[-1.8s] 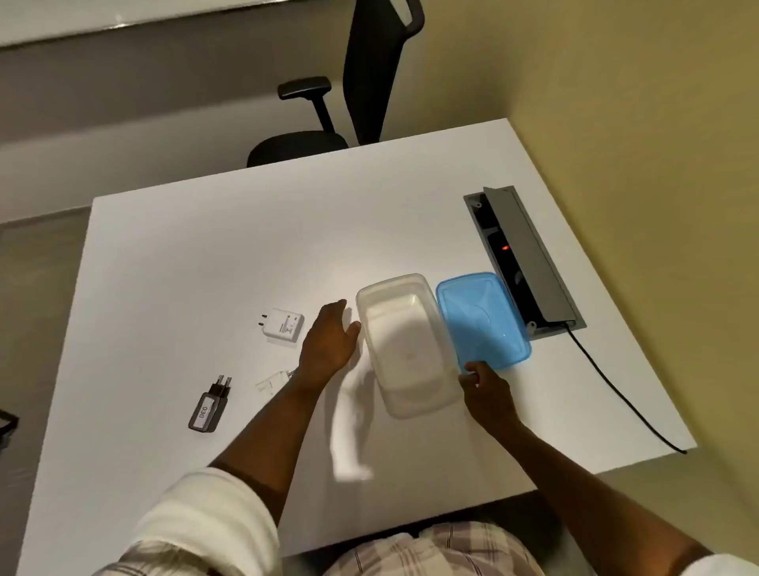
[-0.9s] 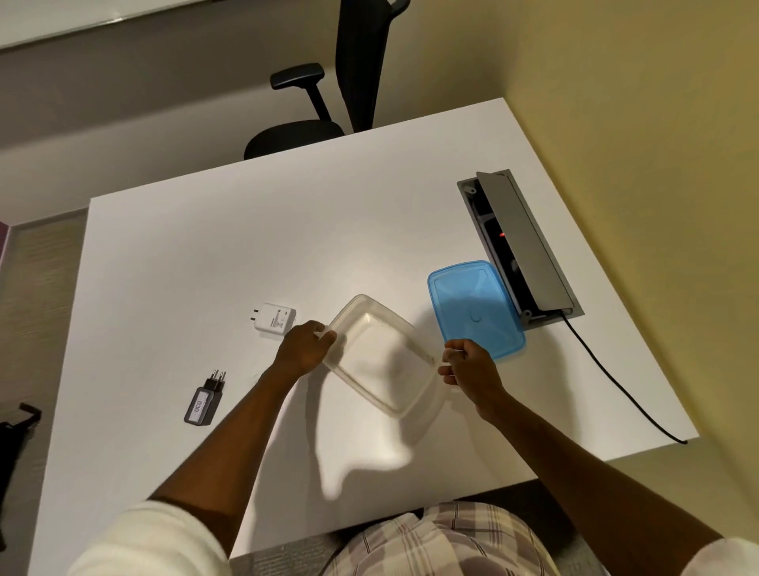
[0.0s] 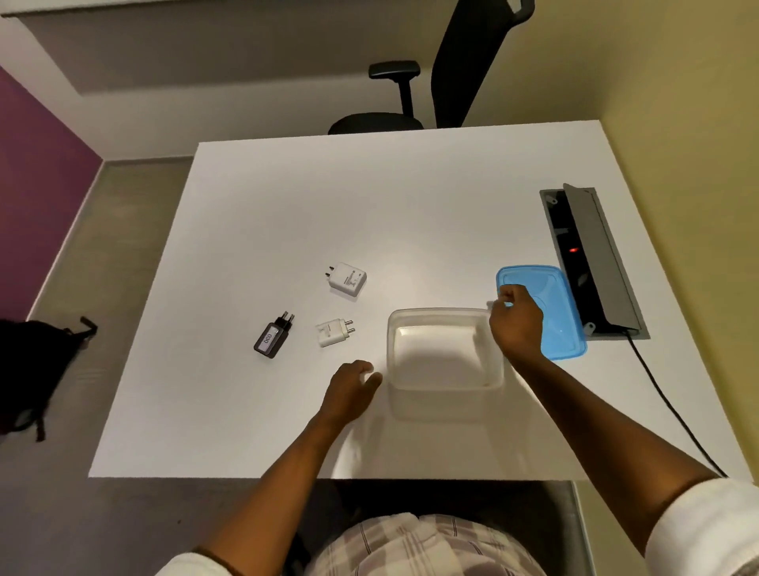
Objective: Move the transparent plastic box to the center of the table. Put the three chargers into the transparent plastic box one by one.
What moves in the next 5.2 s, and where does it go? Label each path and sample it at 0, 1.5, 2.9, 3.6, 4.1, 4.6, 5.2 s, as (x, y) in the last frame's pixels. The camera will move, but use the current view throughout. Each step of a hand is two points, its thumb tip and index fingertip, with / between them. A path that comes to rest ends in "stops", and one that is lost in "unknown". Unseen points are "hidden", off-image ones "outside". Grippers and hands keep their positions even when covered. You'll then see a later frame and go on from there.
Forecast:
black charger with white label: (273, 337) (266, 332) (407, 346) (396, 346) stops
left hand: (376, 376)/(372, 382) (267, 403)/(246, 380) (290, 388)/(264, 365) stops
right hand: (501, 301)/(501, 294) (256, 350)/(286, 314) (398, 368)/(411, 329) (397, 365)/(410, 327) (412, 353)/(410, 330) (330, 335)/(340, 315) (302, 349)/(315, 321)

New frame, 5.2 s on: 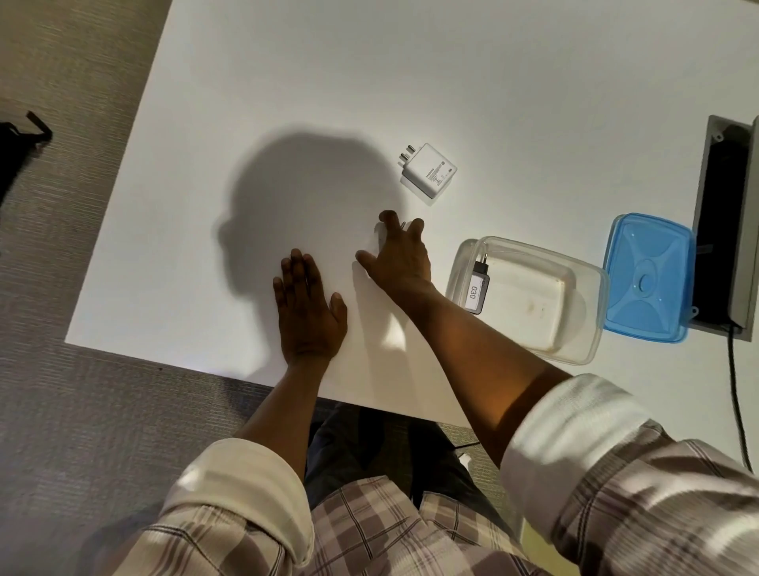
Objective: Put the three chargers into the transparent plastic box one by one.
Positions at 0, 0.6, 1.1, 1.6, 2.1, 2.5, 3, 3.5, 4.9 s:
small white charger: (383, 235) (383, 249) (505, 283) (498, 290) (495, 290) (497, 296) stops
large white charger: (428, 170) (428, 170) (428, 170) (428, 170) (428, 170) (428, 170) (422, 173) (420, 178) (520, 299)
left hand: (332, 294)/(301, 259) (333, 294)/(304, 260) (346, 297)/(331, 255) stops
right hand: (361, 255)/(382, 221) (373, 267)/(381, 225) (491, 304)/(521, 257) (483, 310)/(503, 275) (484, 307)/(498, 276) (508, 248)/(503, 244) (447, 197)/(430, 152) (443, 188)/(421, 154) (515, 324)/(536, 280)

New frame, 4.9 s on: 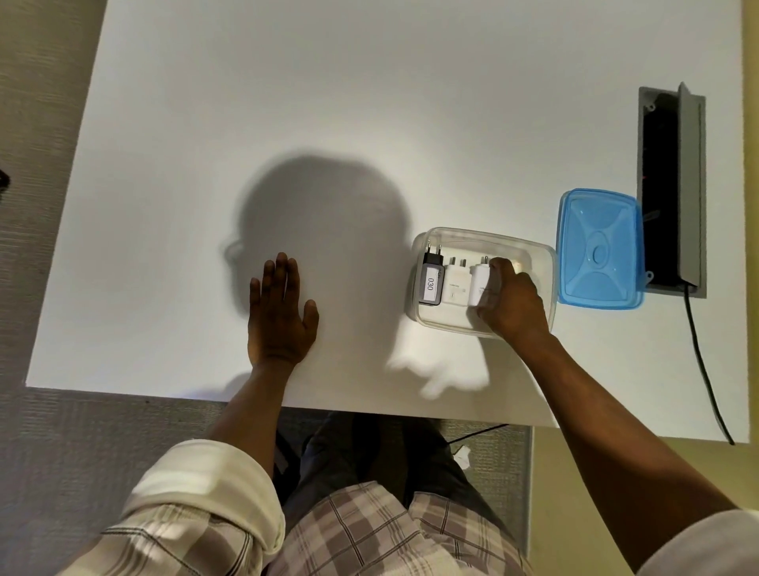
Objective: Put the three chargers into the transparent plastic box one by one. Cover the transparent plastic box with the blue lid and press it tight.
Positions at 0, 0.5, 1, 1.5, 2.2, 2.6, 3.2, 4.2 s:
blue plastic lid: (600, 249) (600, 249) (600, 249) (600, 249) (602, 256) (587, 258) (622, 207) (512, 273)
left hand: (306, 304)/(286, 264) (307, 304)/(286, 264) (348, 297)/(332, 261) (482, 239)/(495, 239) (614, 217)/(589, 199) (607, 212)/(582, 196) (623, 138)/(592, 154) (470, 234)/(459, 208)
right hand: (476, 310)/(491, 265) (489, 304)/(503, 257) (512, 299)/(537, 262) (602, 304)/(619, 282) (643, 320)/(640, 316) (644, 309)/(637, 305) (700, 261)/(691, 261) (582, 346)/(596, 323)

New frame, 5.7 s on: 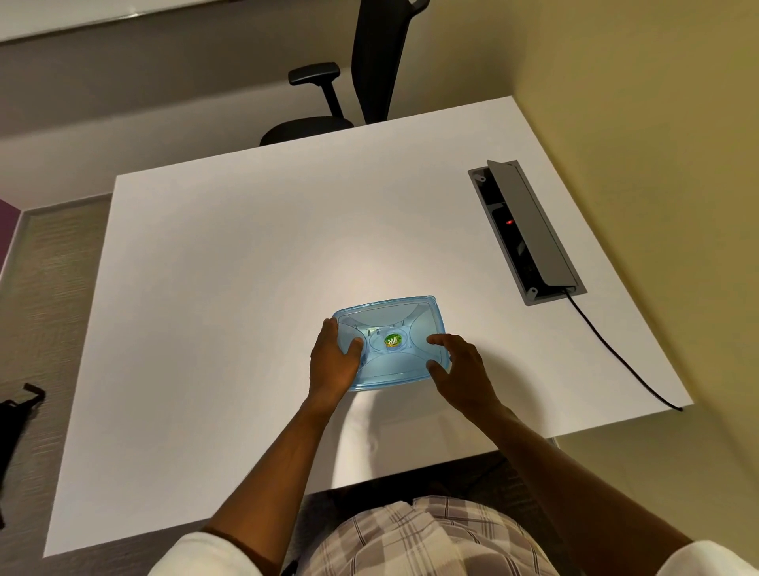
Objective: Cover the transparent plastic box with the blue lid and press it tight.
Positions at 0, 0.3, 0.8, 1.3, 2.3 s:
left hand: (356, 340)/(338, 322) (359, 346)/(332, 321) (361, 359)/(355, 321) (383, 344)/(357, 310) (385, 346)/(357, 312)
right hand: (431, 364)/(431, 340) (431, 358)/(429, 338) (431, 350)/(426, 330) (406, 337)/(414, 302) (400, 338)/(414, 300)

